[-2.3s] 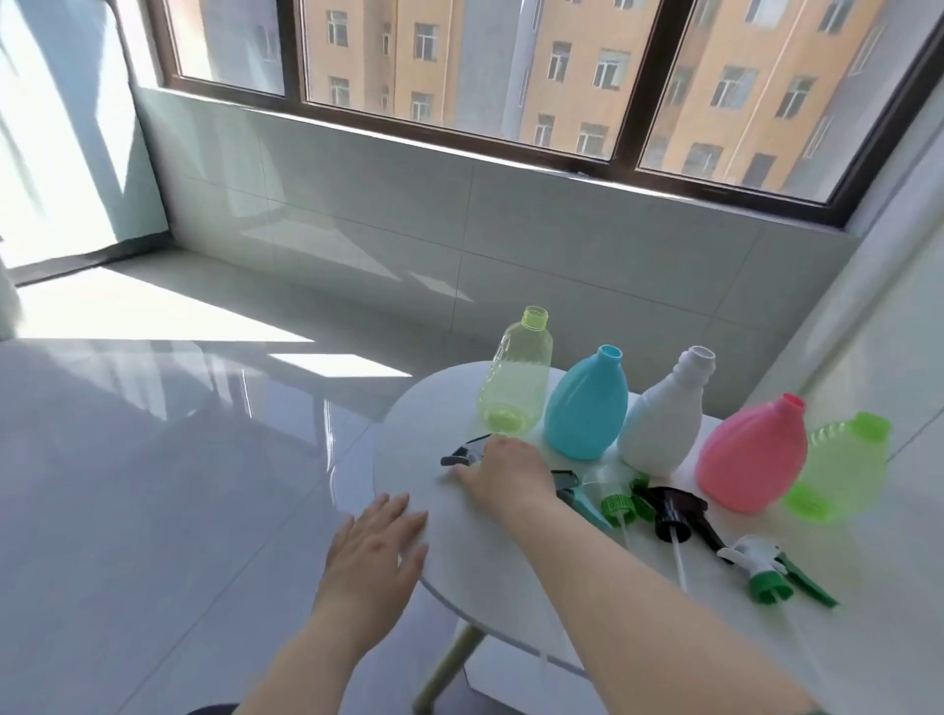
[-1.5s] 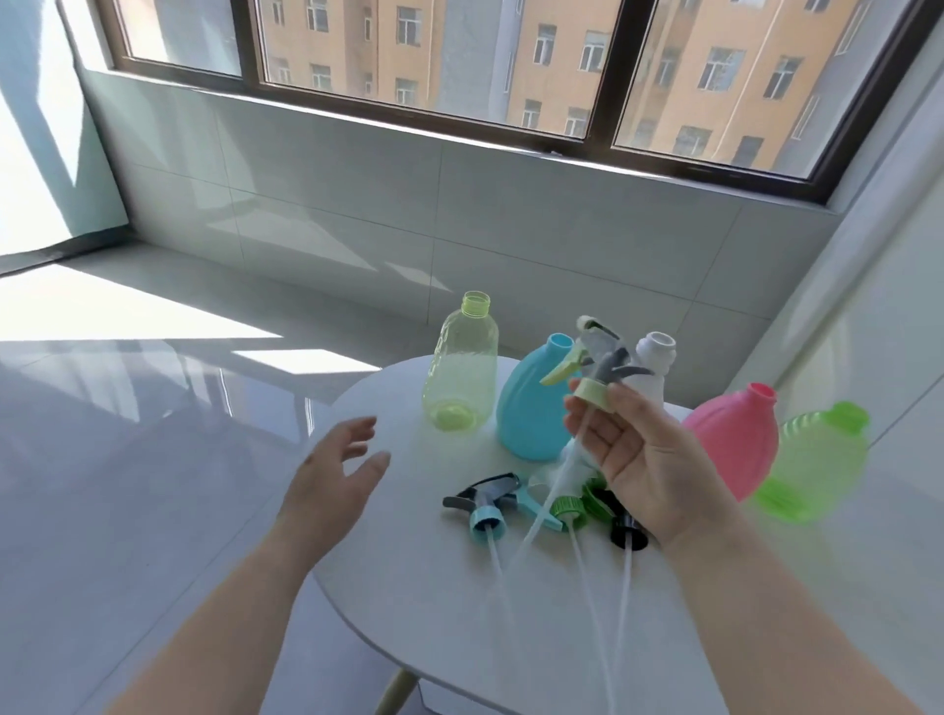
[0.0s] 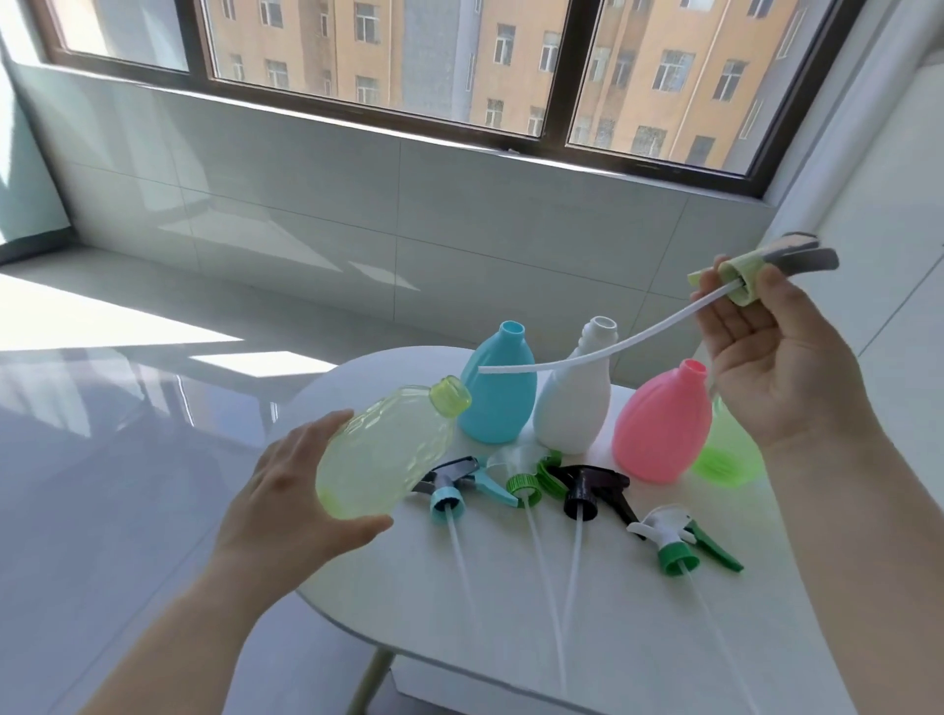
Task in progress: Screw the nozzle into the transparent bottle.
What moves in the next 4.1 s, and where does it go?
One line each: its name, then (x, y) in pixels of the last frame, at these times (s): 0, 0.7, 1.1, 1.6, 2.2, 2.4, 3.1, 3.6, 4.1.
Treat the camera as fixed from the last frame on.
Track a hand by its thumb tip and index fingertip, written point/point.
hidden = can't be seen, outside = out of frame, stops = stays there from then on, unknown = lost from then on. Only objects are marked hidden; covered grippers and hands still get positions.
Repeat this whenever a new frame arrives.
transparent yellow-green bottle: (386, 450) (426, 466) (413, 471) (408, 455) (413, 464) (414, 468) (412, 471) (373, 460) (390, 461)
gray and pale green spray nozzle: (774, 262) (524, 321) (470, 327) (456, 318) (443, 327) (428, 333) (435, 337) (374, 319) (384, 319)
left hand: (384, 518)/(352, 406) (437, 560)/(412, 444) (427, 545)/(404, 451) (440, 516)/(386, 448) (444, 523)/(376, 428) (448, 528)/(378, 431) (439, 509)/(393, 422) (411, 507)/(354, 417) (422, 508)/(383, 417)
right hand: (749, 267)/(744, 259) (515, 363)/(505, 339) (453, 385)/(445, 355) (427, 357)/(434, 338) (410, 382)/(411, 351) (402, 400)/(398, 362) (396, 402)/(400, 367) (346, 390)/(348, 358) (361, 387)/(381, 361)

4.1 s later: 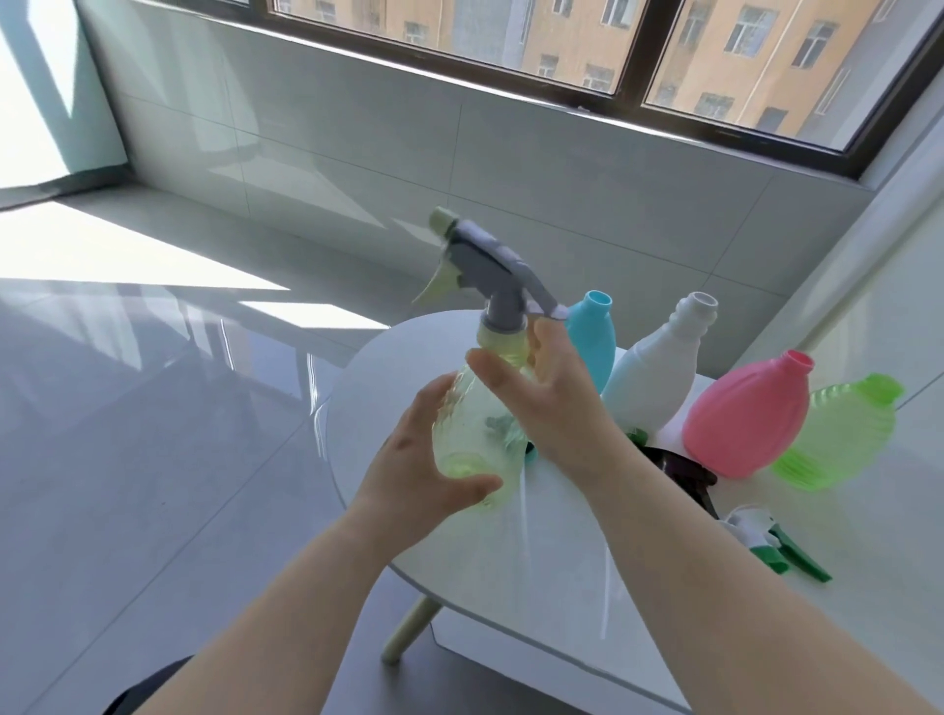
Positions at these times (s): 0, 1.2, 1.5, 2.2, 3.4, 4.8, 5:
transparent yellow-green bottle: (482, 427) (497, 424) (495, 429) (499, 430) (506, 421) stops
gray and pale green spray nozzle: (491, 276) (528, 282) (529, 284) (525, 292) (532, 287) stops
left hand: (502, 478)/(476, 381) (517, 480)/(473, 378) (492, 476)/(498, 382) (519, 488)/(472, 384) (526, 479)/(475, 403) (515, 484)/(483, 401) (518, 484)/(486, 399)
right hand: (461, 347)/(483, 321) (504, 343)/(511, 323) (512, 359)/(503, 340) (505, 369)/(517, 338) (516, 345)/(504, 336) (512, 355)/(512, 326) (506, 354)/(517, 329)

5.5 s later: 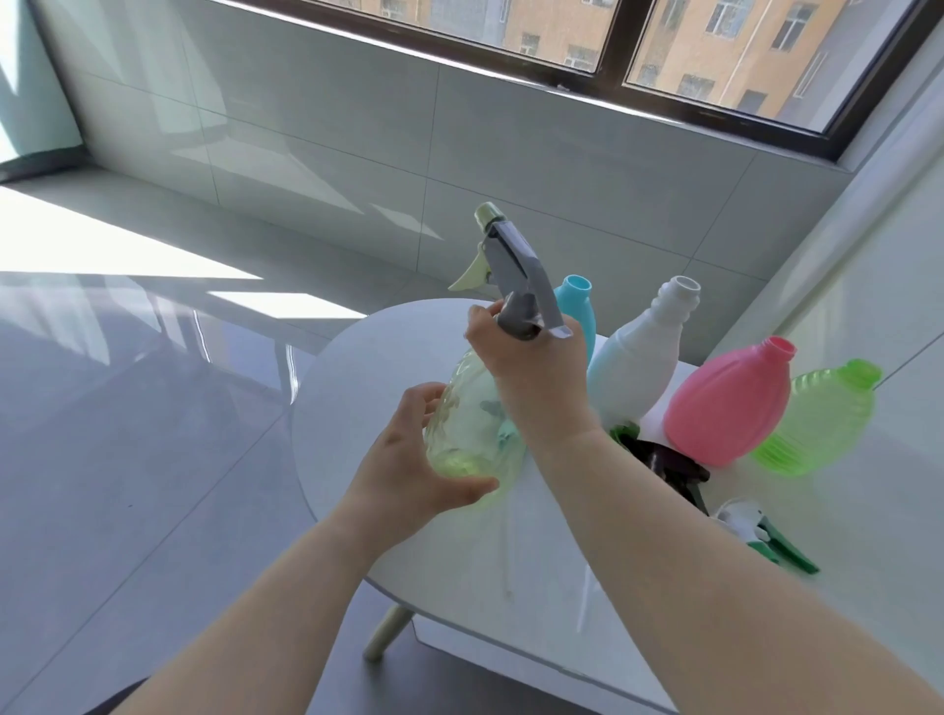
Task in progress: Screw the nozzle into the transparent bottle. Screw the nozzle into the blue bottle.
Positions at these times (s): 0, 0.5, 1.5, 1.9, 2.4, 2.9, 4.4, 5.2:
transparent yellow-green bottle: (474, 422) (486, 425) (449, 306) (450, 312) (454, 305) stops
gray and pale green spray nozzle: (515, 271) (523, 278) (488, 176) (481, 186) stops
blue bottle: (571, 324) (571, 324) (571, 324) (571, 324) (571, 324) (571, 324) (607, 343) (629, 408)
gray and blue spray nozzle: (532, 421) (532, 421) (532, 421) (532, 421) (532, 421) (516, 415) (850, 442) (853, 440)
left hand: (495, 483)/(457, 392) (498, 490)/(463, 399) (415, 432)/(396, 381) (415, 432)/(399, 386) (418, 435)/(406, 390) (420, 436)/(414, 397) (602, 361)/(525, 281) (577, 431)/(553, 339)
right hand: (468, 317)/(498, 353) (472, 340)/(478, 357) (435, 212)/(469, 226) (427, 229)/(456, 228) (508, 235)/(526, 235) (484, 418)/(534, 406) (860, 475)/(859, 463) (862, 466)/(838, 446)

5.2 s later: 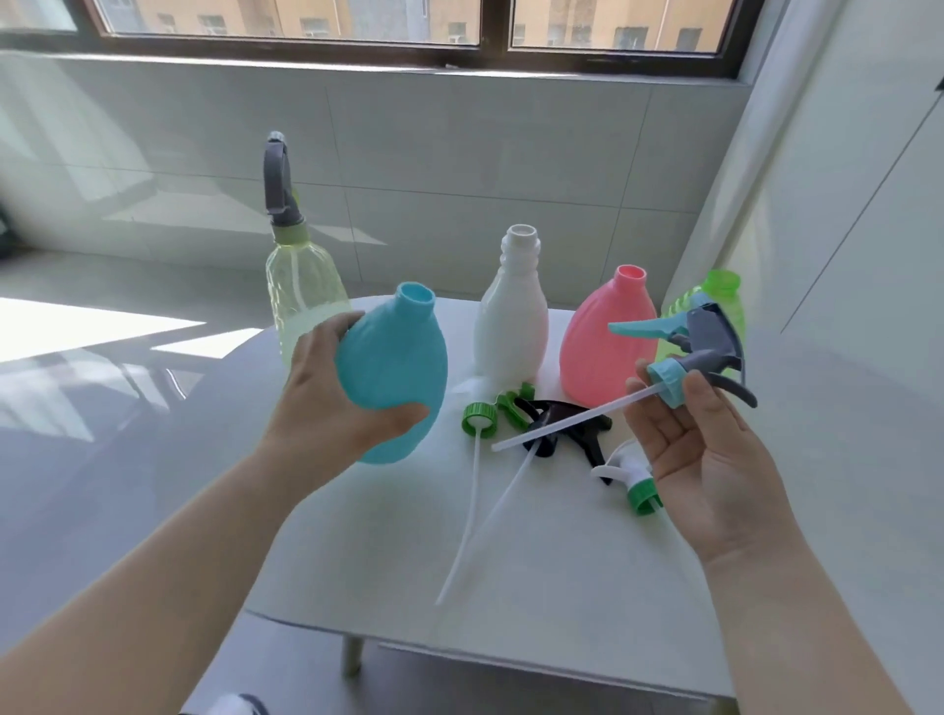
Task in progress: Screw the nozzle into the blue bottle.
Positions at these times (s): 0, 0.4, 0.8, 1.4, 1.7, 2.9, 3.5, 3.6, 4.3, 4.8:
blue bottle: (392, 372) (342, 460) (339, 458) (337, 442) (351, 435) (373, 450) (357, 446) (377, 438) (373, 443) (370, 431)
gray and blue spray nozzle: (701, 351) (639, 288) (499, 247) (358, 302) (337, 302) (368, 312) (367, 308) (366, 305) (389, 315) (390, 318)
left hand: (420, 405)/(367, 317) (370, 518)/(322, 411) (376, 532)/(323, 403) (374, 506)/(308, 399) (387, 491)/(313, 392) (383, 495)/(361, 370) (369, 506)/(354, 375) (399, 492)/(368, 376) (414, 494)/(362, 383) (414, 480)/(346, 380)
right hand: (683, 376)/(662, 361) (630, 312)/(598, 295) (499, 301)/(481, 284) (367, 372)/(345, 336) (325, 371)/(325, 345) (359, 389)/(349, 359) (366, 387)/(344, 353) (350, 387)/(348, 348) (342, 374)/(366, 347) (331, 378)/(350, 357)

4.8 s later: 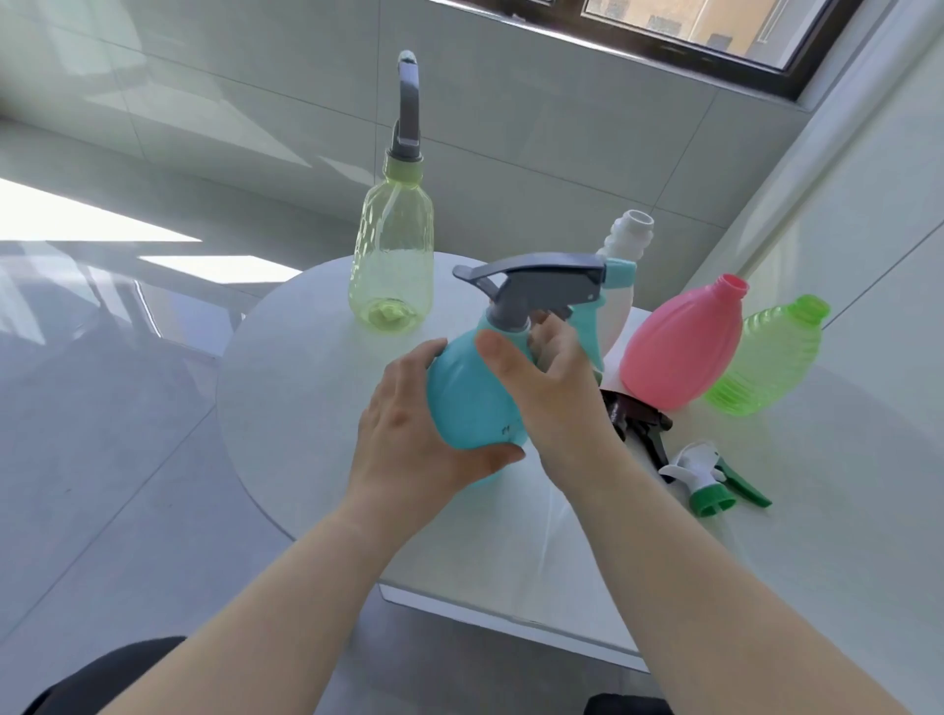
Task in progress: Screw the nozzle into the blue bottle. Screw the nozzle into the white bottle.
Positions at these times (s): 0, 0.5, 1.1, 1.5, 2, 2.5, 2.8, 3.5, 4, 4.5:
blue bottle: (479, 398) (464, 403) (472, 408) (477, 409) (472, 377) (472, 381) (482, 371) (486, 298) stops
gray and blue spray nozzle: (543, 288) (524, 298) (500, 301) (497, 301) (548, 204) (562, 221) (547, 201) (518, 176) stops
translucent white and green spray nozzle: (553, 394) (553, 394) (553, 394) (553, 394) (553, 394) (553, 394) (553, 394) (553, 394) (553, 394) (540, 378)
left hand: (517, 454)/(450, 340) (488, 454)/(462, 341) (488, 461)/(469, 349) (489, 465)/(464, 353) (467, 465)/(445, 342) (477, 464)/(445, 358) (478, 445)/(443, 330) (431, 415)/(421, 370) (432, 414)/(420, 369) (435, 422)/(422, 376)
right hand: (467, 338)/(482, 320) (461, 347)/(478, 292) (461, 342)/(452, 316) (458, 338)/(474, 314) (483, 250)/(510, 278) (499, 266)/(506, 276) (504, 276)/(496, 266) (474, 209)/(499, 208) (520, 261)/(555, 228) (511, 395)/(561, 362)

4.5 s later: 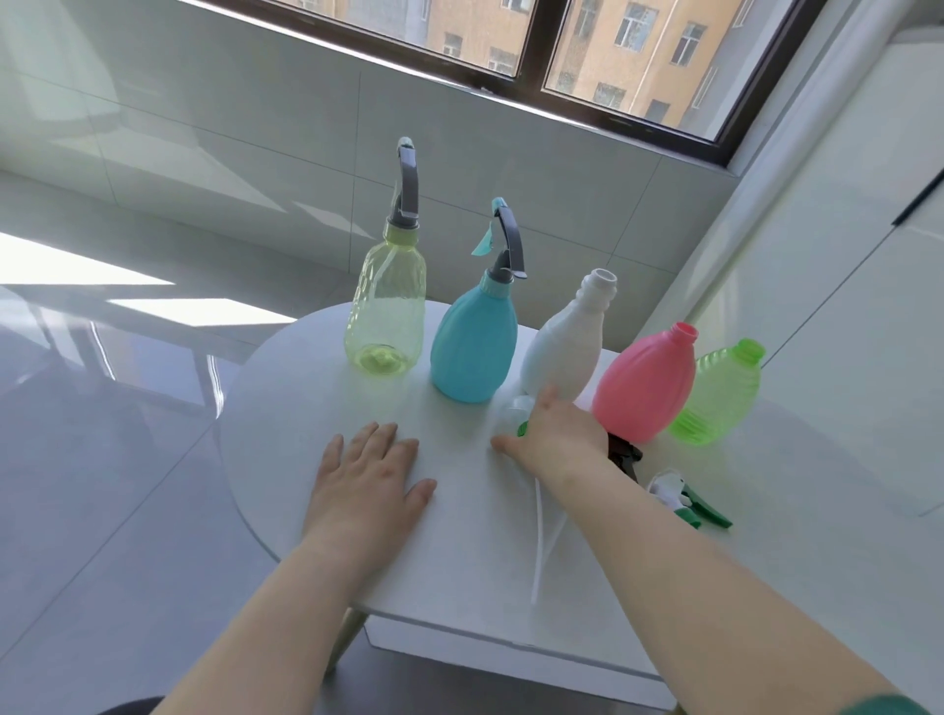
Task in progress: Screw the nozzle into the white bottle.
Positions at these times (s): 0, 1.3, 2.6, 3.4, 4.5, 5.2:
white bottle: (566, 343) (694, 360) (648, 501) (552, 498) (525, 472) (514, 461)
translucent white and green spray nozzle: (524, 416) (789, 416) (806, 418) (845, 241) (546, 302) (558, 313)
left hand: (431, 460)/(416, 417) (608, 399)/(585, 328) (546, 428)/(551, 383) (498, 523)/(469, 407) (505, 500)/(480, 412) (518, 495)/(473, 398)
right hand: (498, 432)/(542, 401) (772, 448)/(761, 427) (769, 439)/(767, 425) (805, 254)/(789, 246) (522, 368)/(508, 336) (497, 377)/(514, 344)

